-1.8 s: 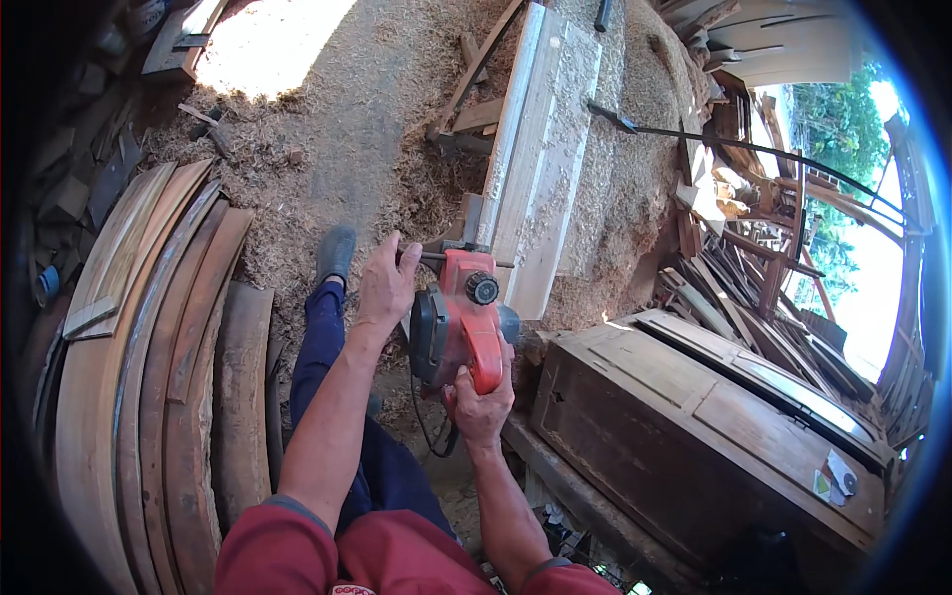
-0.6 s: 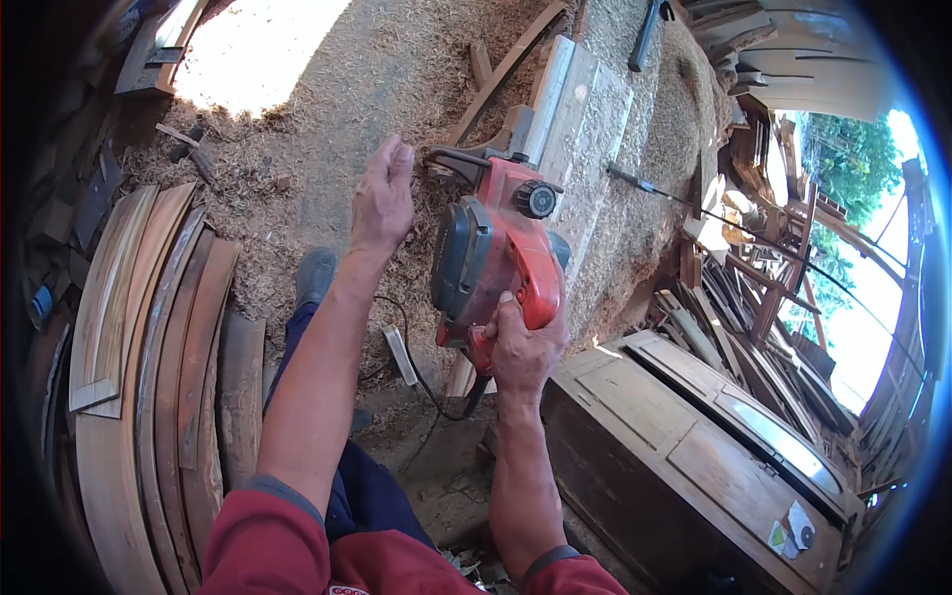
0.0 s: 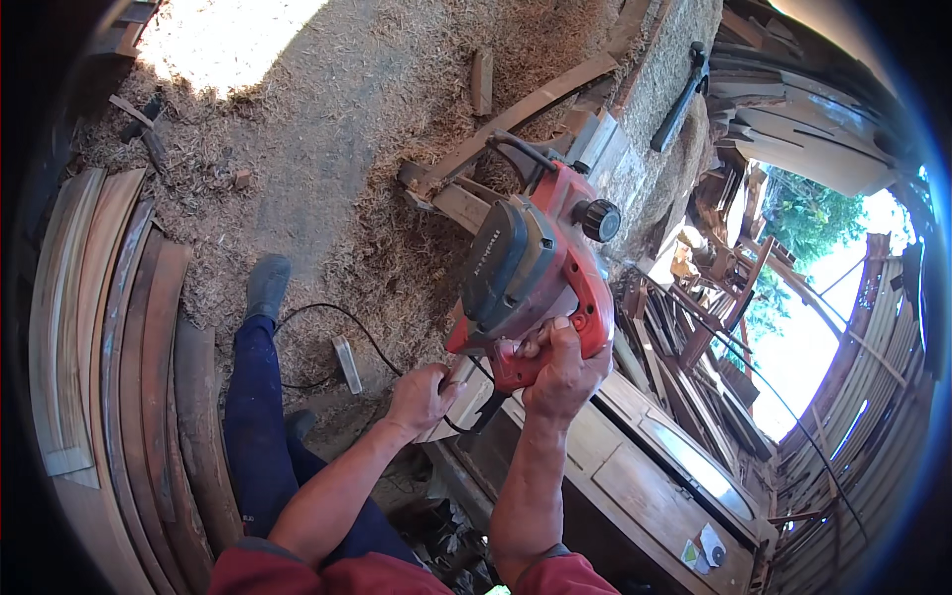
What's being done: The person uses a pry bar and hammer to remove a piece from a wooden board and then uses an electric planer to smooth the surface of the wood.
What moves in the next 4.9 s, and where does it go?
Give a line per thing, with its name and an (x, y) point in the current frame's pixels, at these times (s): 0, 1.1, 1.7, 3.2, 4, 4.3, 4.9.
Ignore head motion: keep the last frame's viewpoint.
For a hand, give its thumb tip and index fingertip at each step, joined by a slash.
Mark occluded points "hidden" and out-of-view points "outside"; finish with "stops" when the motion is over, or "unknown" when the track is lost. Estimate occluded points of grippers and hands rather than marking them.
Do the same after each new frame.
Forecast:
red electric planer: (535, 275) (601, 166) (622, 236) (490, 440) (474, 448) (471, 457) (461, 461)
left hand: (461, 387)/(446, 383) (496, 341)/(462, 344) (390, 436)/(372, 423) (437, 448)/(418, 432) (408, 468)/(392, 457) (466, 331)/(419, 297) (479, 336)/(423, 292)
right hand: (561, 319)/(563, 313) (645, 177)/(643, 181) (660, 266)/(653, 253) (515, 456)/(512, 446) (498, 464)/(492, 454) (489, 471)/(485, 461) (461, 487)/(450, 473)

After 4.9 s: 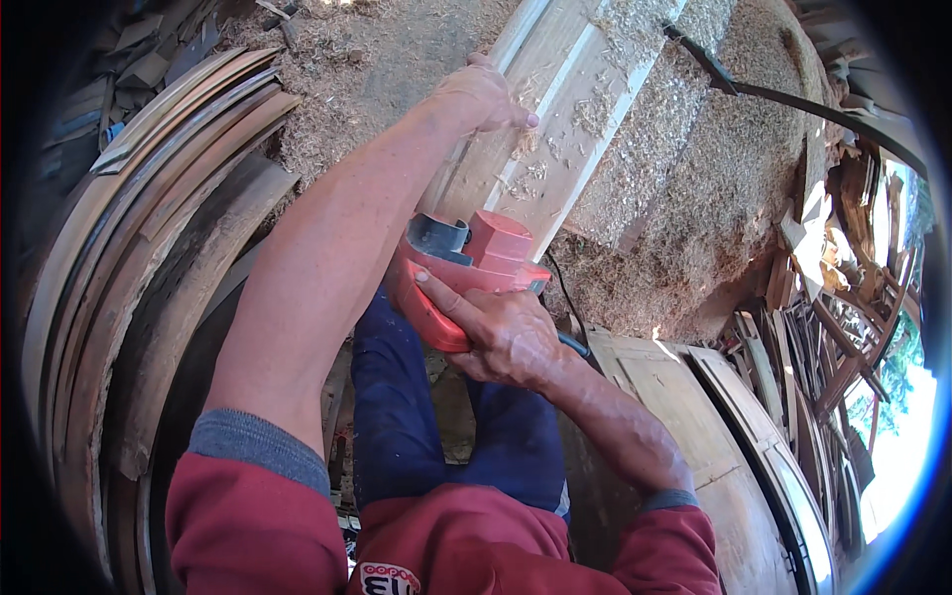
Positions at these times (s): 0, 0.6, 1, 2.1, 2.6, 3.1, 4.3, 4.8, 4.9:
red electric planer: (458, 278) (491, 290) (552, 316) (469, 278) (468, 277) (554, 313) (467, 279) (436, 267) (443, 267)
right hand: (456, 350)/(425, 272) (507, 362)/(489, 292) (570, 379)/(566, 327) (459, 353)/(434, 275) (457, 356)/(432, 275) (574, 378)/(565, 322) (464, 358)/(437, 281) (408, 340)/(385, 261) (413, 338)/(392, 260)

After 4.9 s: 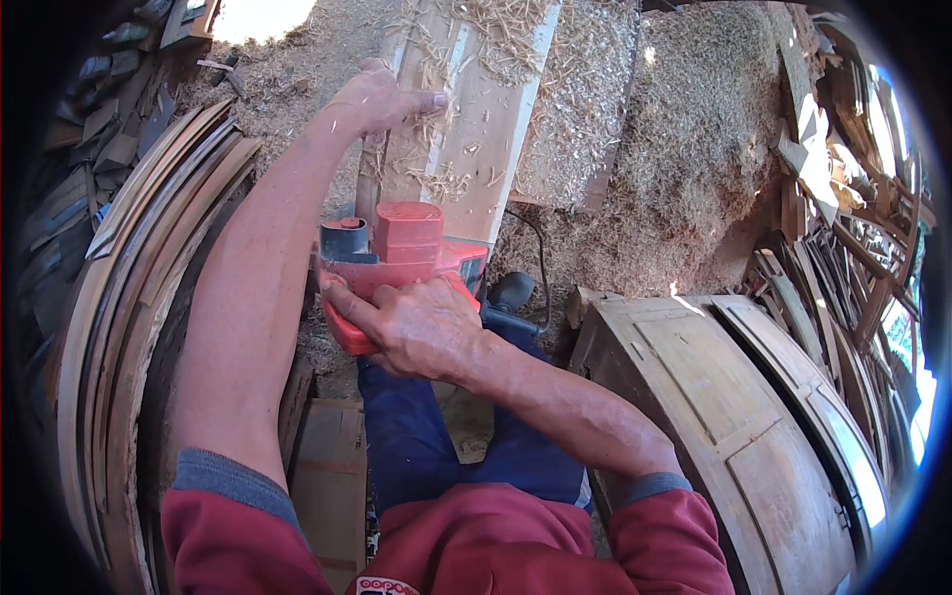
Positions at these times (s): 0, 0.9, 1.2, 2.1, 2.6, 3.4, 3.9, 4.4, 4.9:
red electric planer: (387, 272) (516, 298) (492, 291) (421, 278) (382, 272) (513, 295) (484, 289) (443, 281) (411, 275)
left hand: (451, 104)/(371, 81) (447, 105)/(380, 79) (448, 105)/(374, 78) (450, 105)/(371, 80) (443, 106)/(375, 81) (449, 100)/(370, 82) (450, 104)/(373, 83) (437, 122)/(392, 88) (442, 104)/(400, 77)
right hand: (374, 348)/(333, 278) (554, 359)/(523, 309) (536, 357)/(495, 301) (438, 356)/(382, 287) (377, 348)/(330, 279) (553, 360)/(518, 308) (523, 359)/(482, 301) (472, 363)/(420, 293) (425, 349)/(379, 288)

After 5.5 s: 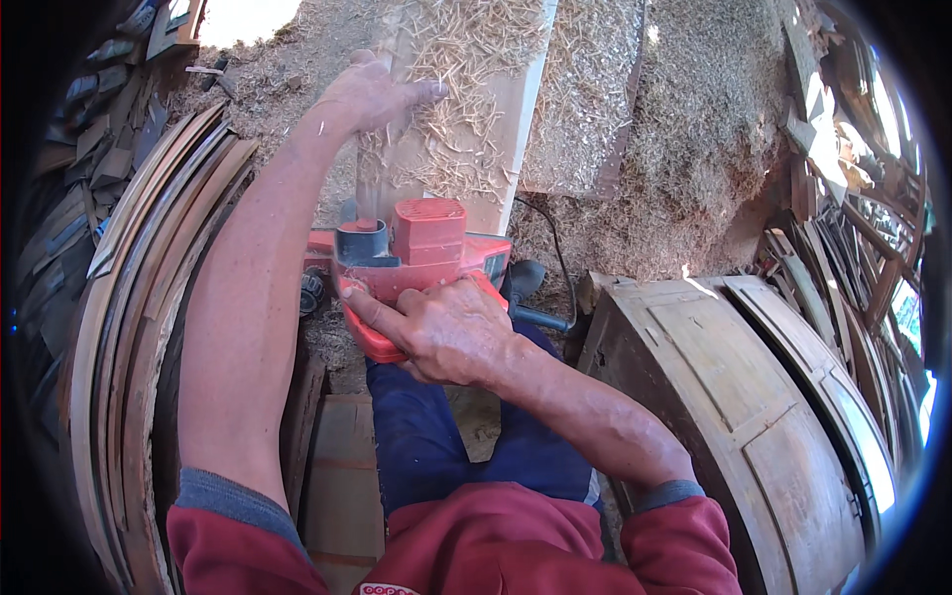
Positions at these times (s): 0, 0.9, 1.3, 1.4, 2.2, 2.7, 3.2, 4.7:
red electric planer: (405, 268) (422, 352) (514, 356) (510, 360) (446, 366) (576, 299) (646, 260) (615, 221)
left hand: (445, 92)/(385, 55) (399, 81)/(350, 86) (355, 221)/(360, 229) (353, 229)/(357, 237) (400, 211)/(392, 199) (564, 98)/(512, 33) (538, 72)/(487, 11) (521, 86)/(482, 28)
right hand: (408, 354)/(357, 286) (434, 425)/(436, 398) (523, 429)/(510, 366) (524, 429)/(508, 368) (388, 379)/(363, 317) (447, 327)/(448, 278) (610, 273)/(612, 259) (587, 255)/(625, 235)

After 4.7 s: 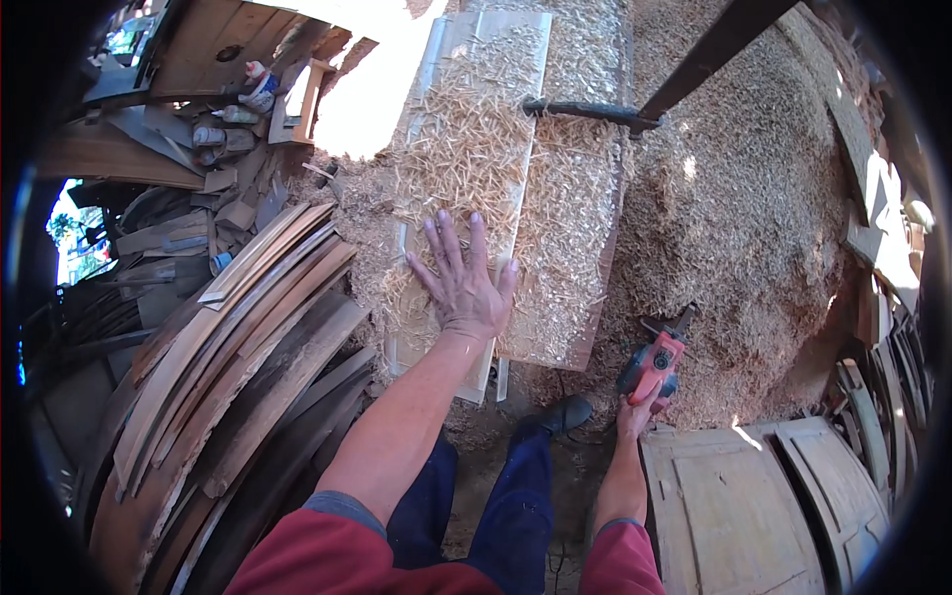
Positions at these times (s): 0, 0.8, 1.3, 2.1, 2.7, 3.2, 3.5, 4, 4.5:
red electric planer: (654, 367) (608, 351) stops
claw hammer: outside outside outside outside outside outside outside (621, 277) (666, 191)
long metal pry bar clamp: (707, 57) (707, 57) (707, 57) (707, 57) (707, 57) (707, 57) (707, 57) outside outside
left hand: (511, 263)/(473, 214) (514, 270)/(485, 222) (437, 239)/(438, 240) (424, 161)/(434, 172) (389, 107)/(400, 121) (355, 27)/(364, 25) unknown
right hand: (623, 400)/(663, 382) (534, 240)/(568, 199) (482, 161)/(498, 117) (472, 158)/(482, 116) (458, 161)/(483, 126) outside (469, 53)/(469, 73) (611, 270)/(591, 267) (631, 209)/(634, 187)

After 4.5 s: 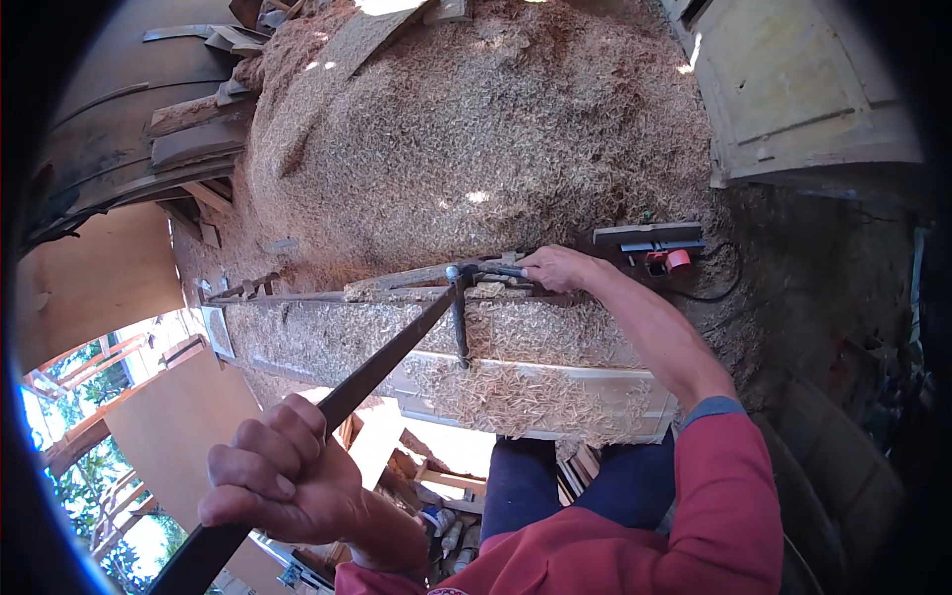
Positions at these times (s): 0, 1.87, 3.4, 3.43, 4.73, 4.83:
pale wooden board: (528, 402) (528, 402) (721, 357) (713, 347) (579, 368) (560, 372)
claw hammer: (503, 272) (353, 335) (344, 325) stops
long metal pry bar clamp: (350, 394) (268, 281) (346, 197) (353, 179) (305, 240) (297, 248)
left hand: (205, 509)/(277, 486) (124, 304)/(163, 321) (136, 188)/(165, 203) (140, 175)/(173, 191) (110, 261)/(157, 278) (106, 265)/(151, 287)
right hand: (524, 271)/(507, 265) (375, 377)/(365, 360) (741, 473)/(728, 475) (722, 468)/(710, 469) (681, 391)/(683, 383) (664, 398)/(666, 389)

